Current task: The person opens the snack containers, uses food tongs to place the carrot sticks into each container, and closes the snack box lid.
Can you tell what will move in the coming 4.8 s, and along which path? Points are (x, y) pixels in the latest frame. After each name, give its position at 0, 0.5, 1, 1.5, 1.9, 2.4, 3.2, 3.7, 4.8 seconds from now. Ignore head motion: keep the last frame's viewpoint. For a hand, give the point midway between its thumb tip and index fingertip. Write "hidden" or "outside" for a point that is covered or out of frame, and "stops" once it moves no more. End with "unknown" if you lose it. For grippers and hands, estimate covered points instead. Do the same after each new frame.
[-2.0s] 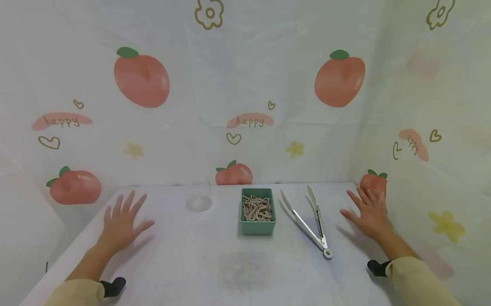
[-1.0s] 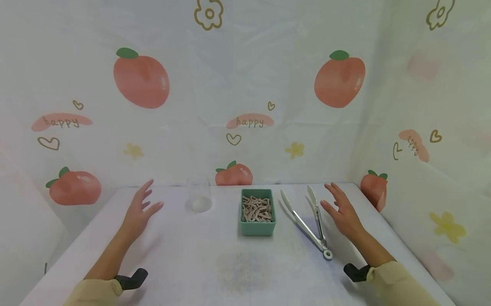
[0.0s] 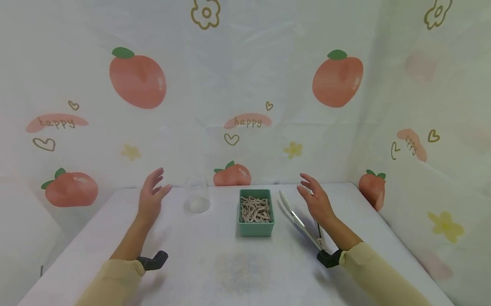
left hand: (161, 176) (173, 174) (185, 181) (188, 184) (191, 184) (191, 186) (190, 188) (190, 189) (200, 188)
right hand: (298, 182) (281, 187) (269, 195) (268, 203) stops

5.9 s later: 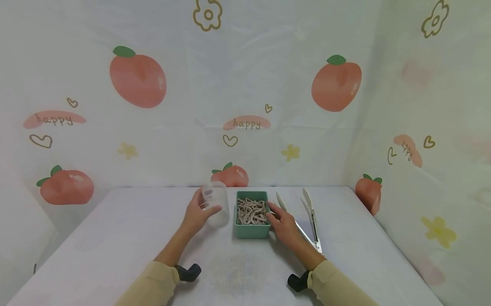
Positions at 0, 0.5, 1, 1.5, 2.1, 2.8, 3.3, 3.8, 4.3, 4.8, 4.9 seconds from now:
clear round jar lid: (214, 190) (219, 195) (221, 196) stops
left hand: (211, 197) (215, 201) (217, 202) (217, 202) (217, 203) (219, 204) (218, 205) (221, 206) stops
right hand: (265, 209) (265, 209) (265, 209) (264, 207) (258, 190) (237, 184) (222, 198) (220, 202) stops

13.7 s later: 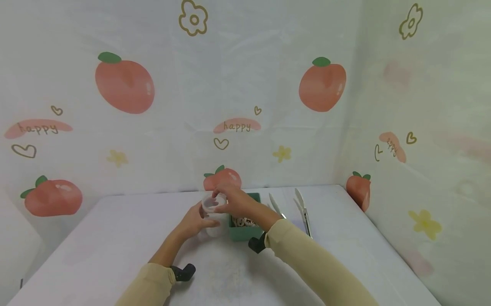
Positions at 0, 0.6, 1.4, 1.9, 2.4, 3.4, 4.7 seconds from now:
clear round jar lid: (213, 202) (213, 203) (213, 199) (222, 189) (234, 189) (242, 212) (242, 261)
right hand: (211, 206) (206, 198) (207, 200) (215, 192) (227, 191) (233, 215) (239, 262)

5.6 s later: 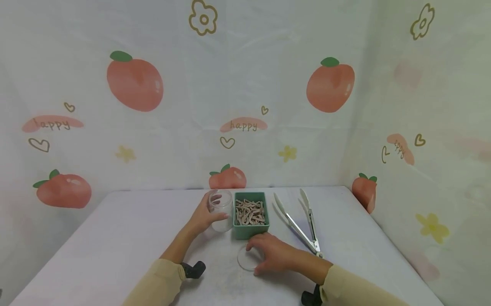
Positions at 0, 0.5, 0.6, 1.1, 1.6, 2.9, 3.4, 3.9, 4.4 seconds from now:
metal tongs with white tips: (303, 225) (303, 225) (303, 225) (303, 225) (303, 225) (302, 227) (303, 225) (305, 218) (305, 207)
right hand: (248, 265) (262, 258) (265, 255) (280, 239) (291, 226) (309, 232) (317, 232) (324, 224) (323, 202)

